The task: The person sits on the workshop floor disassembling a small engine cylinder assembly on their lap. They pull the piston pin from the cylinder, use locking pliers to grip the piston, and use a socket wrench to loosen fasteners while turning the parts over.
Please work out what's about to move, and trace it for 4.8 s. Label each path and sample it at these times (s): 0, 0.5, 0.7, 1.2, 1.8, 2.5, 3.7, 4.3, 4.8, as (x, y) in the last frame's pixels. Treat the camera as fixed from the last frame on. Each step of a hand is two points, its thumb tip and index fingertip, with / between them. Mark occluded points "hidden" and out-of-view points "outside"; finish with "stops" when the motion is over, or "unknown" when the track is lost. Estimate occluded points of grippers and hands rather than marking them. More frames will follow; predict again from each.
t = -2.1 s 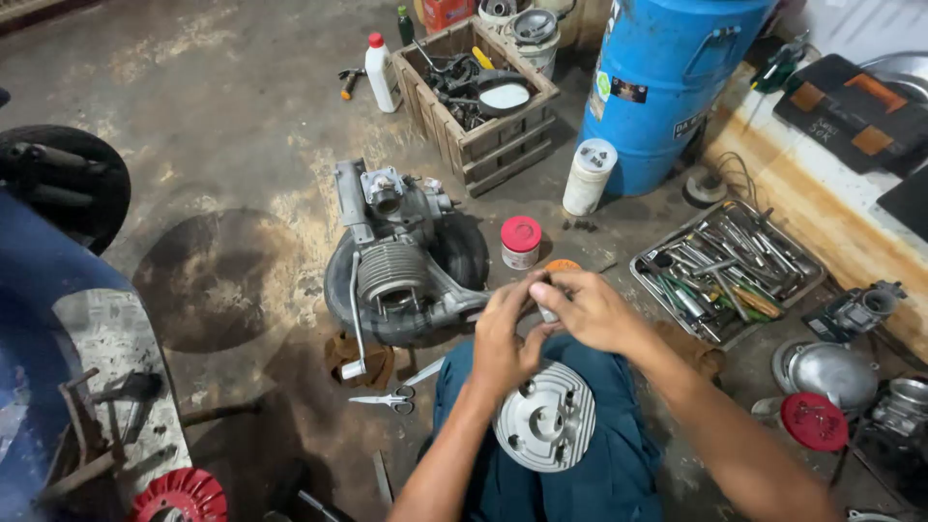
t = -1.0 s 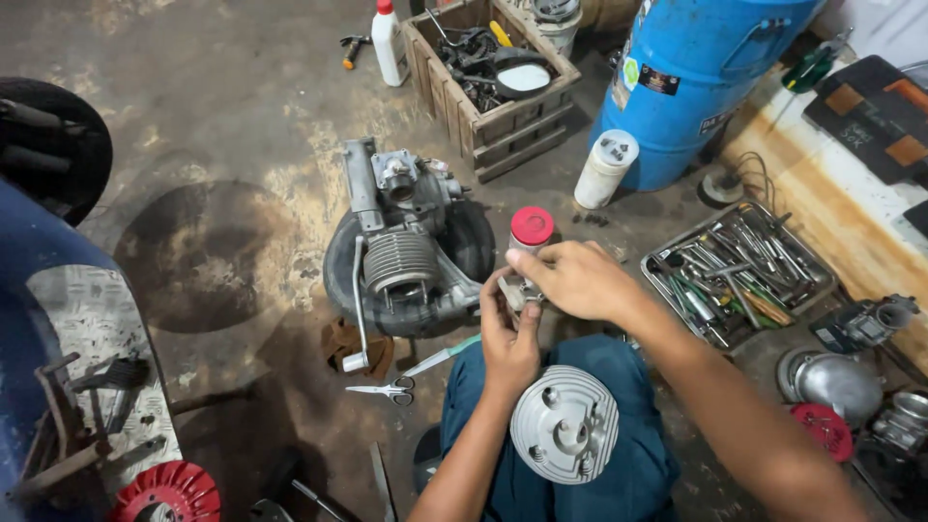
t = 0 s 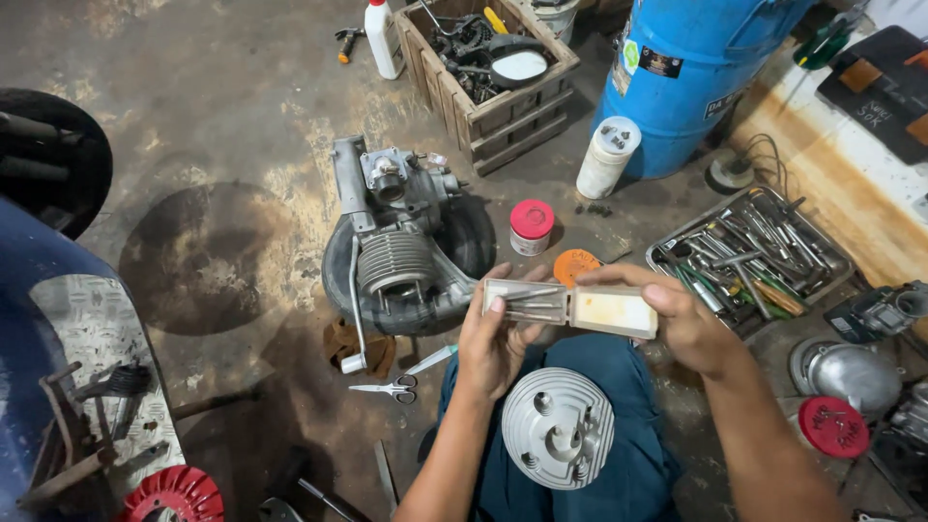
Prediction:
clear plastic hinged case: (568, 306) (574, 298) (574, 298) (539, 300) (575, 299) stops
thin steel threading tap: hidden hidden hidden hidden (597, 359) (569, 426) (569, 432) hidden hidden
right hand: (646, 281)/(580, 268) (653, 284)/(670, 233) (649, 279)/(637, 258) (561, 302)/(555, 292) (621, 383)/(617, 366) (596, 430)/(609, 447) (580, 446)/(577, 439) stops

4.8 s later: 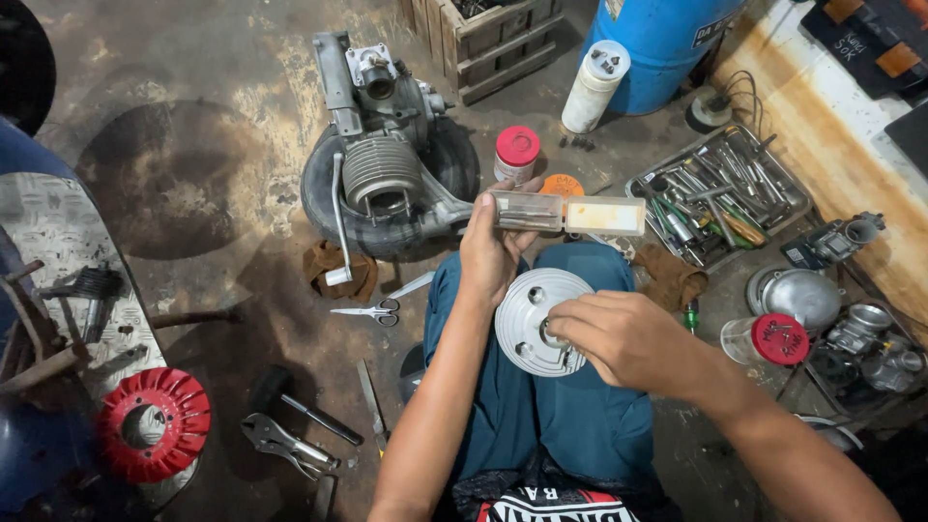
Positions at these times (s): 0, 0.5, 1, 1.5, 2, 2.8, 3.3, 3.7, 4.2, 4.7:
finned aluminium cylinder head: (547, 322) (547, 322) (547, 322) (547, 322) (547, 322) (547, 322) (561, 318) (562, 295) (545, 243) (560, 217)
clear plastic hinged case: (564, 213) (565, 214) (565, 213) (566, 214) (568, 213) (573, 198) (594, 221) (604, 232) (612, 242) (628, 242)
thin steel threading tap: hidden hidden hidden (556, 332) (561, 330) (561, 330) (571, 320) (571, 293) (555, 232) (565, 194)
left hand: (482, 194)/(506, 180) (483, 195)/(506, 180) (484, 195)/(507, 178) (485, 194)/(507, 178) (485, 194)/(509, 179) (499, 209)/(515, 181) (563, 378)/(572, 257) (571, 354)/(561, 236) (571, 296)/(540, 177) (587, 259)/(545, 150)
right hand: (560, 335)/(556, 331) (559, 335)/(554, 334) (561, 329)/(558, 333) (555, 327)/(561, 328) (589, 327)/(569, 315) (597, 227)/(608, 190) (619, 279)/(619, 260) (607, 296)/(619, 289) (613, 267)/(629, 251) (616, 239)/(630, 229)

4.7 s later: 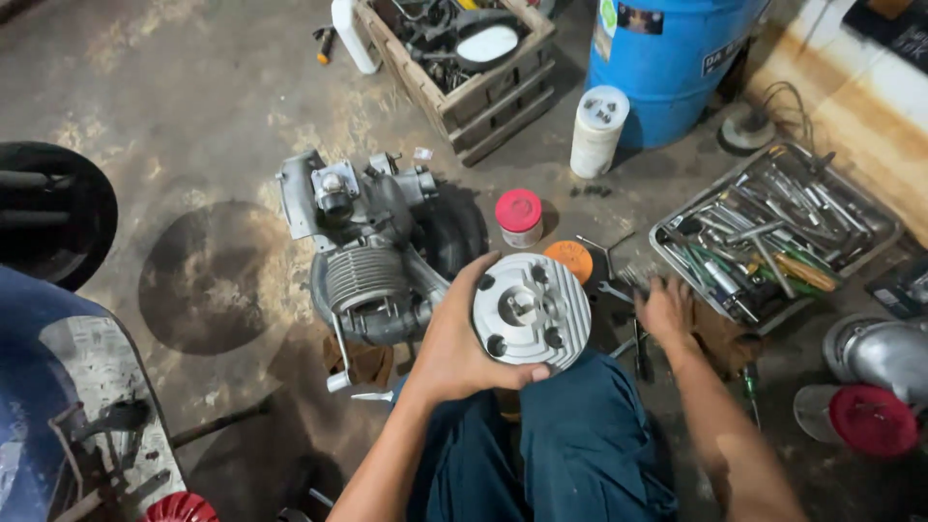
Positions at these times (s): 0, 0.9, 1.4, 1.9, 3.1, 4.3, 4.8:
finned aluminium cylinder head: (531, 313) (536, 350) (538, 378) (543, 376) (549, 378) (549, 367) (532, 354)
clear plastic hinged case: (649, 295) (686, 350) stops
thin steel threading tap: (518, 304) (531, 345) (534, 374) (522, 378) (533, 383) hidden hidden
left hand: (544, 380)/(499, 252) (479, 417)/(507, 272) (477, 395)/(509, 288) (483, 385)/(520, 295) (495, 390)/(530, 297) (501, 383)/(528, 291) (506, 397)/(498, 281)
right hand: (637, 289)/(654, 276) (527, 402)/(558, 298) (549, 395)/(558, 315) (522, 384)/(526, 373) (529, 391)/(556, 386) (537, 371)/(565, 367) (538, 370)/(574, 366)

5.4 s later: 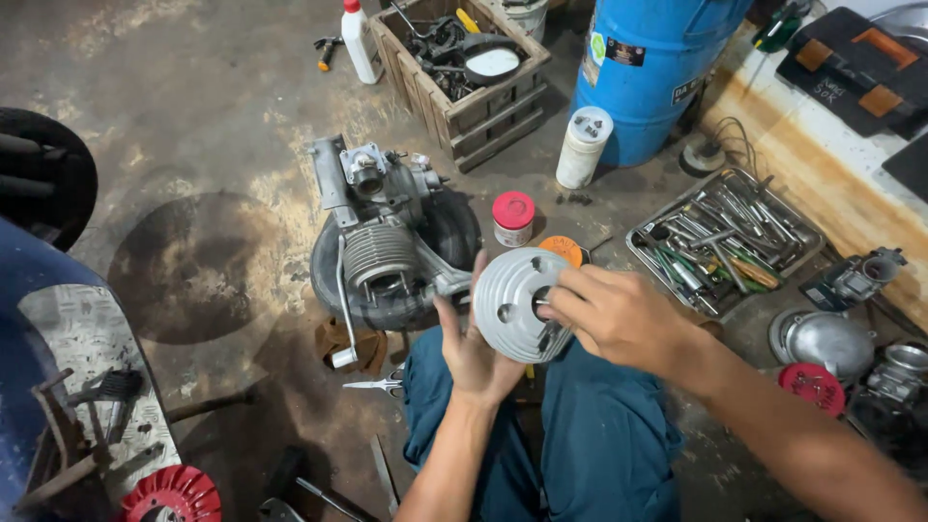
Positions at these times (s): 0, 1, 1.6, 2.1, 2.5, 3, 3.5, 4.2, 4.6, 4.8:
finned aluminium cylinder head: (525, 304) (521, 313) (508, 311) (502, 309) (485, 303) (510, 294) (496, 266) (494, 275) (380, 295) (265, 366)
thin steel threading tap: (541, 302) (551, 310) (542, 314) (528, 309) (533, 300) (550, 293) (553, 266) (545, 256) (445, 267) (333, 321)
left hand: (428, 304)/(497, 263) (450, 287)/(508, 260) (456, 307)/(477, 253) (447, 308)/(474, 255) (439, 326)/(464, 272) (497, 316)/(476, 235) (493, 292)/(443, 203) (468, 268)/(453, 227) (335, 308)/(361, 270) (211, 394)/(247, 341)
right hand: (548, 312)/(558, 307) (543, 313)/(564, 306) (549, 316)/(573, 323) (532, 311)/(554, 317) (543, 296)/(568, 320) (553, 286)/(562, 292) (587, 241)/(573, 263) (602, 220)/(601, 216) (515, 260)/(505, 249) (421, 308)/(410, 300)

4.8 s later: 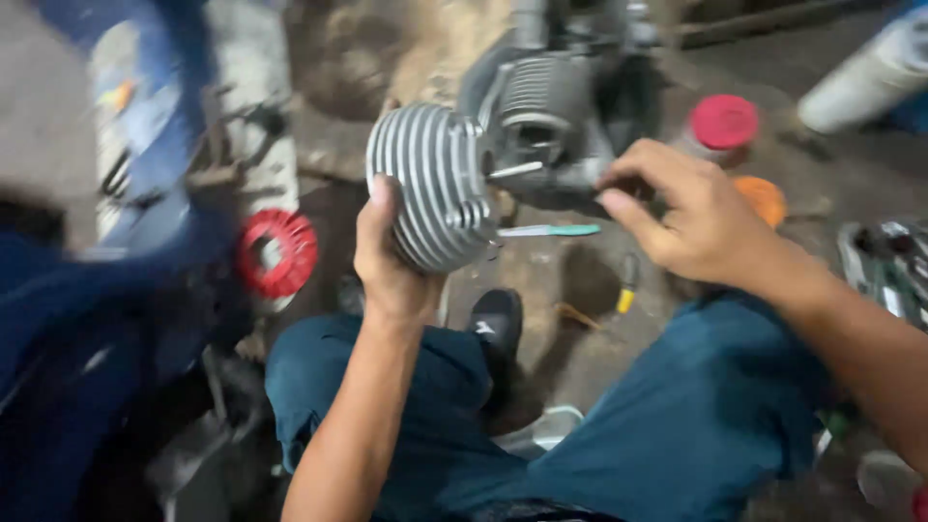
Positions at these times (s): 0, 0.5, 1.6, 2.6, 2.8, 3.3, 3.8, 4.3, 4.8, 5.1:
finned aluminium cylinder head: (431, 187) (239, 273) (179, 304) (435, 153) (548, 173) (612, 194) (646, 222) (653, 233) (660, 235) (659, 241)
thin steel threading tap: (516, 171) (291, 229) (225, 274) (475, 122) (567, 147) (648, 180) (683, 206) (689, 225) (693, 220) (685, 226)
steel locking pliers: (366, 326) (366, 326) (382, 292) (663, 171) (778, 184) (811, 195) (800, 236) (806, 254) (807, 230) (793, 234)
left hand: (378, 191)/(420, 153) (160, 286)/(204, 245) (153, 300)/(120, 268) (346, 141)/(408, 83) (454, 136)/(535, 96) (545, 137)/(625, 145) (603, 180)/(657, 188) (616, 200)/(659, 210) (618, 194)/(669, 207) (617, 199)/(667, 214)
right hand: (615, 201)/(609, 185) (373, 232)/(371, 218) (387, 328)/(394, 287) (658, 277)/(667, 201) (746, 275)/(792, 204) (838, 241)/(855, 261) (829, 275)/(850, 286) (852, 278)/(874, 306) (835, 272)/(863, 273) (834, 265)/(872, 255)

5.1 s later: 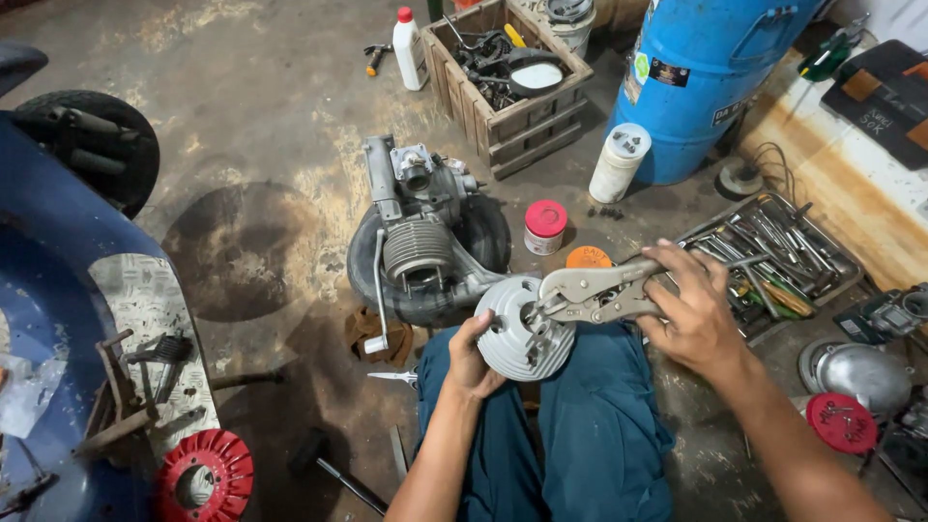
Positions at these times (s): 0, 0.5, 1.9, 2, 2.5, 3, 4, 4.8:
finned aluminium cylinder head: (525, 329) (528, 331) (531, 334) (529, 335) (532, 350) (523, 354) (519, 364) (519, 364)
thin steel threading tap: (536, 312) (542, 319) (550, 328) (549, 330) (533, 353) hidden hidden hidden
steel locking pliers: (600, 293) (606, 291) (616, 305) (616, 306) (590, 324) (570, 322) (547, 284) (520, 277)
left hand: (481, 310)/(522, 306) (486, 313)/(525, 312) (504, 318)/(522, 308) (509, 320)/(517, 304) (511, 322)/(510, 303) (493, 318)/(497, 307) (513, 345)/(513, 280) (516, 293)/(509, 261)
right hand: (631, 305)/(645, 292) (644, 296)/(651, 281) (654, 294)/(652, 263) (657, 294)/(656, 263) (629, 311)/(651, 301) (604, 322)/(623, 301) (580, 288)/(607, 291) (626, 258)/(615, 254)

